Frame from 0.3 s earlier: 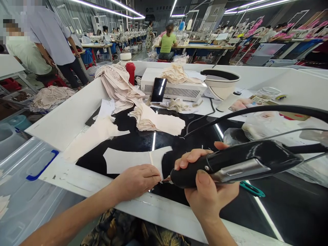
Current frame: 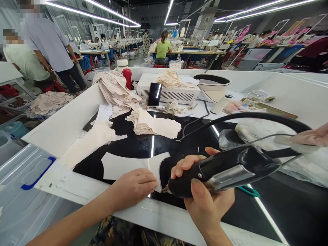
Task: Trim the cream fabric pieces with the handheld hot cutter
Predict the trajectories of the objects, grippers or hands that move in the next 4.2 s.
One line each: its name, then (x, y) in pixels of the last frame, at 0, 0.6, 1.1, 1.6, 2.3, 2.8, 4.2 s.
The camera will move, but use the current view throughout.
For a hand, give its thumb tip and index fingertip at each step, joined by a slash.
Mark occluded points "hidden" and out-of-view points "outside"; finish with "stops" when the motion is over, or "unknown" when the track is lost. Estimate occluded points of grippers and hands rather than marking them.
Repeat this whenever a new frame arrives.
black handheld hot cutter: (225, 171) (234, 151) (229, 151) (220, 148) (228, 155) (229, 155) (223, 158)
cream fabric piece: (134, 167) (129, 174) stops
left hand: (155, 189)/(160, 187) (164, 180)/(170, 178) (164, 177)/(168, 174) (164, 176)/(168, 174) (159, 178)/(166, 176) (156, 180)/(160, 179) (157, 180)/(162, 178)
right hand: (192, 172)/(208, 149) (206, 148)/(222, 142) (201, 149)/(218, 142) (197, 146)/(208, 145) (198, 154)/(218, 141) (202, 153)/(220, 138) (196, 156)/(213, 139)

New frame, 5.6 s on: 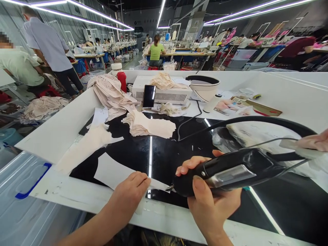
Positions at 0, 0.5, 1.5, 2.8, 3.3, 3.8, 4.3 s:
black handheld hot cutter: (229, 173) (231, 174) (193, 154) (185, 150) (228, 173) (218, 174) (221, 174)
left hand: (140, 183)/(151, 182) (158, 201)/(156, 186) (158, 200)/(156, 186) (141, 194)/(148, 185) (139, 180)/(145, 173) (137, 182)/(141, 175) (156, 201)/(159, 199)
right hand: (192, 170)/(215, 153) (192, 172)/(214, 153) (170, 155)/(186, 139) (163, 152)/(179, 136) (193, 175)/(208, 151) (186, 176)/(201, 154) (186, 176)/(202, 154)

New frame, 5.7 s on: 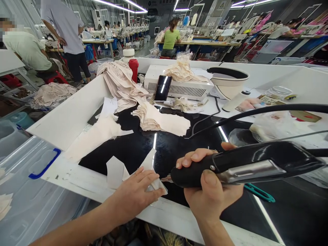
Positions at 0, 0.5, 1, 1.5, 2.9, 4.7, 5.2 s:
black handheld hot cutter: (243, 165) (244, 169) (247, 171) (235, 169) (224, 156) hidden hidden
cream fabric piece: (137, 175) (139, 175) (141, 179) (141, 179) (144, 182) (138, 160) (139, 166)
left hand: (154, 191)/(164, 190) (158, 190)/(161, 185) (152, 182)/(156, 181) (150, 179)/(156, 180) (147, 172)/(151, 171) (156, 168)/(155, 159) (152, 162)/(150, 166)
right hand: (202, 164)/(224, 144) (199, 167)/(223, 148) (199, 168)/(224, 149) (199, 167)/(222, 147) (180, 155)/(199, 145) unknown

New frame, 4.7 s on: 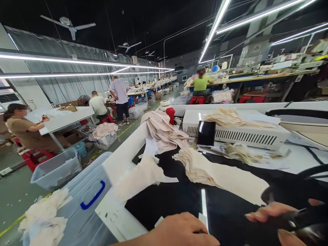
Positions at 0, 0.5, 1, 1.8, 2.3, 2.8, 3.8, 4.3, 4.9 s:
cream fabric piece: (184, 230) (187, 244) outside outside outside outside outside outside outside
left hand: outside/(215, 240) (209, 245)/outside outside outside outside outside outside outside outside

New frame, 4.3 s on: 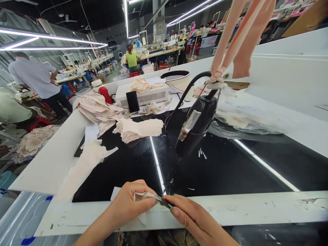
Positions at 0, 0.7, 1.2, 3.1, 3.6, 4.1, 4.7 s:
cream fabric piece: (142, 202) (141, 202) (143, 203) hidden (135, 185) (143, 158) (141, 130)
teal thread snips: (167, 204) (164, 201) (163, 202) (206, 161) (206, 161) (206, 161) hidden
left hand: (157, 200)/(160, 203) (155, 200)/(159, 204) (157, 201)/(162, 204) (121, 148)/(110, 155) (142, 190)/(144, 189) (125, 143)/(124, 145) (128, 132)/(131, 132)

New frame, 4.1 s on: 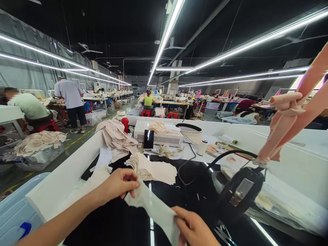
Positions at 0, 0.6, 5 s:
black handheld hot cutter: (239, 195) (239, 195) (228, 193)
cream fabric piece: (154, 208) (152, 171) (154, 169)
cream fabric piece: (90, 187) (90, 187) outside
left hand: (143, 183)/(138, 184) (140, 168)/(142, 169) outside
right hand: (171, 207)/(163, 208) (169, 175)/(162, 169) (230, 218)/(233, 191)

